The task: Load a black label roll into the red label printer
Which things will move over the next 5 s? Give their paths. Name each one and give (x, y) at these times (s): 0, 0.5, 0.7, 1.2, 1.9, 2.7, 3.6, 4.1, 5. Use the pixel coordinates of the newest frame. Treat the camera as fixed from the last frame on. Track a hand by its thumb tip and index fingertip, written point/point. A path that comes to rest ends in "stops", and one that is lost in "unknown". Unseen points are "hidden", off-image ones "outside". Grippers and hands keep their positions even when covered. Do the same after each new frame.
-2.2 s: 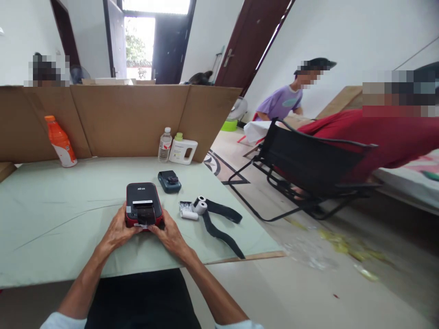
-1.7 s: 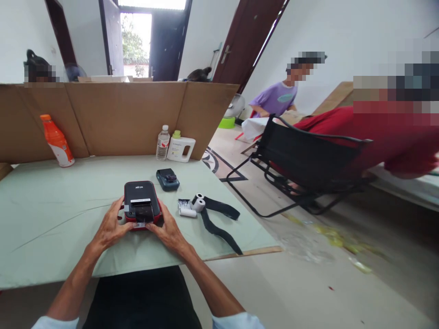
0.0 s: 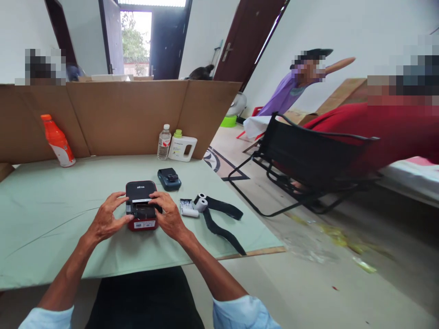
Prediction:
left hand: (130, 215)/(131, 200) (130, 218)/(132, 208) (131, 218)/(132, 210) (132, 222)/(132, 207) (132, 221)/(131, 207) (132, 219)/(132, 205) (132, 219)/(131, 206) (132, 219)/(131, 208) (123, 203)/(129, 204)
right hand: (155, 208)/(147, 205) (155, 208)/(147, 206) (156, 208)/(147, 205) (149, 216)/(150, 195) (147, 220)/(150, 195) (147, 220)/(147, 195) (147, 219)/(149, 195) (148, 220)/(149, 194) (147, 214)/(149, 188)

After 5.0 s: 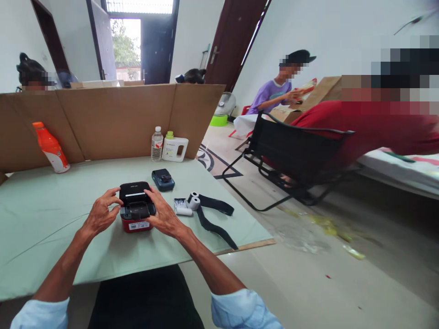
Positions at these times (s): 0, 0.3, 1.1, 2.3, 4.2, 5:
red and black label printer: (136, 207) (136, 208) (136, 206) (139, 208) (130, 185) (130, 185)
black label roll: hidden hidden (137, 209) (136, 189) (195, 204) (208, 184)
left hand: (118, 206)/(124, 208) (120, 202)/(126, 203) (125, 201)/(128, 185) (126, 199)/(125, 189) (190, 209)/(187, 213) (207, 195)/(202, 185)
right hand: (142, 216)/(143, 190) (145, 206)/(142, 184) (148, 206)/(136, 205) (137, 182)/(139, 188) unknown

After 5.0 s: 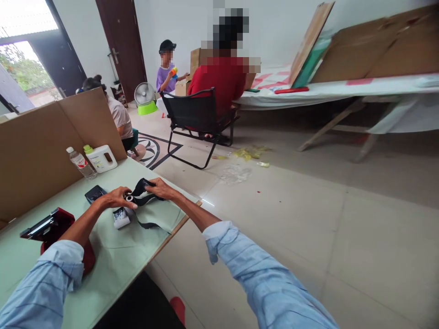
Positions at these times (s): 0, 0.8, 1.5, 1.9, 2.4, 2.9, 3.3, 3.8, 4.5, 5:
red and black label printer: (63, 239) (63, 239) (63, 239) (63, 239) (63, 239) (63, 239) (63, 239) (63, 239) (74, 255) (69, 264)
black label roll: (136, 192) (137, 199) (136, 198) (135, 197) (135, 196) (134, 197) (131, 197) (133, 206) stops
left hand: (134, 206)/(132, 195) (135, 204)/(136, 201) (130, 213)/(137, 192) (135, 207)/(136, 195) (136, 210)/(136, 195) (132, 211)/(134, 194) (124, 210)/(129, 191) (84, 224)/(90, 213) (50, 270)/(51, 254) (49, 280)/(42, 267)
right hand: (145, 188)/(145, 192) (150, 209)/(144, 205) (136, 227)/(141, 203) (151, 211)/(141, 207) (153, 211)/(148, 207) (148, 211)/(150, 204) (146, 210)/(148, 200) (123, 236)/(124, 231) (93, 255)/(84, 244) (81, 262)/(70, 258)

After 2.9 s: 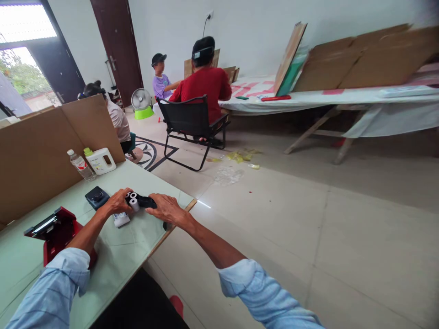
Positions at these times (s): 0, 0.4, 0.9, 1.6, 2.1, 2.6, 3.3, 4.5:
red and black label printer: (62, 237) (62, 237) (62, 237) (75, 254) (70, 264) (66, 268) (65, 268) (72, 266)
black label roll: (134, 197) (131, 197) (132, 206) stops
left hand: (132, 211)/(134, 195) (124, 210)/(128, 191) (88, 221)/(93, 211) (53, 267)/(53, 253) (53, 277)/(44, 266) (47, 294)/(47, 270) (54, 302)/(55, 283) (47, 256)/(49, 249)
right hand: (147, 210)/(149, 203) (145, 209)/(147, 199) (124, 234)/(125, 229) (95, 253)/(86, 243) (84, 259)/(72, 256) (67, 273)/(64, 257) (66, 288)/(60, 269) (74, 285)/(72, 251)

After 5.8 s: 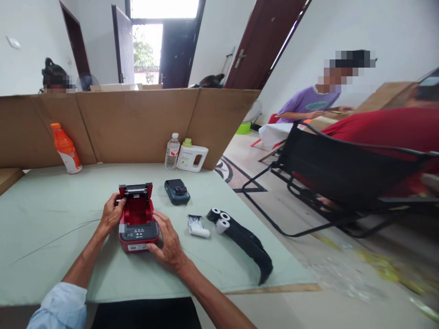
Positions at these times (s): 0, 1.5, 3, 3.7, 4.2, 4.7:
left hand: (127, 198)/(126, 196) (131, 199)/(128, 193) (127, 210)/(123, 204) (127, 209)/(128, 203) (129, 217)/(128, 210) (157, 246)/(160, 238)
right hand: (147, 245)/(152, 214) (147, 246)/(153, 215) (149, 245)/(153, 216) (204, 230)/(200, 218) (203, 233)/(201, 226) (203, 238)/(197, 230)

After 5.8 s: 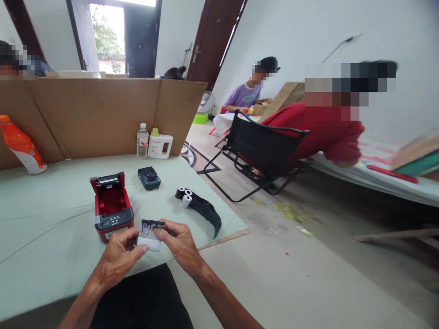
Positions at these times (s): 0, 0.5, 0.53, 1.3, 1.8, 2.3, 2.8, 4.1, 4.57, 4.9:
white roll with long black strip: (187, 200) (187, 200) (187, 200) (187, 200) (191, 193) (192, 205) (176, 215) (120, 209) (145, 205) (142, 201)
white roll with short printed end: (150, 238) (166, 211) (164, 209) (170, 210) stops
left hand: (149, 246)/(150, 241) (160, 217)/(162, 217) (161, 215)/(162, 214) (184, 195)/(185, 190) (188, 197)/(190, 197) (191, 205)/(199, 198) (177, 217)/(187, 212) (101, 215)/(105, 205) (106, 235)/(110, 216) (109, 234)/(113, 215)
right hand: (153, 228)/(157, 239) (175, 214)/(171, 214) (178, 212)/(174, 212) (202, 193)/(198, 192) (206, 198)/(203, 191) (218, 228)/(230, 202) (206, 256)/(189, 236) (127, 205)/(128, 208) (151, 198)/(152, 205) (148, 195)/(148, 201)

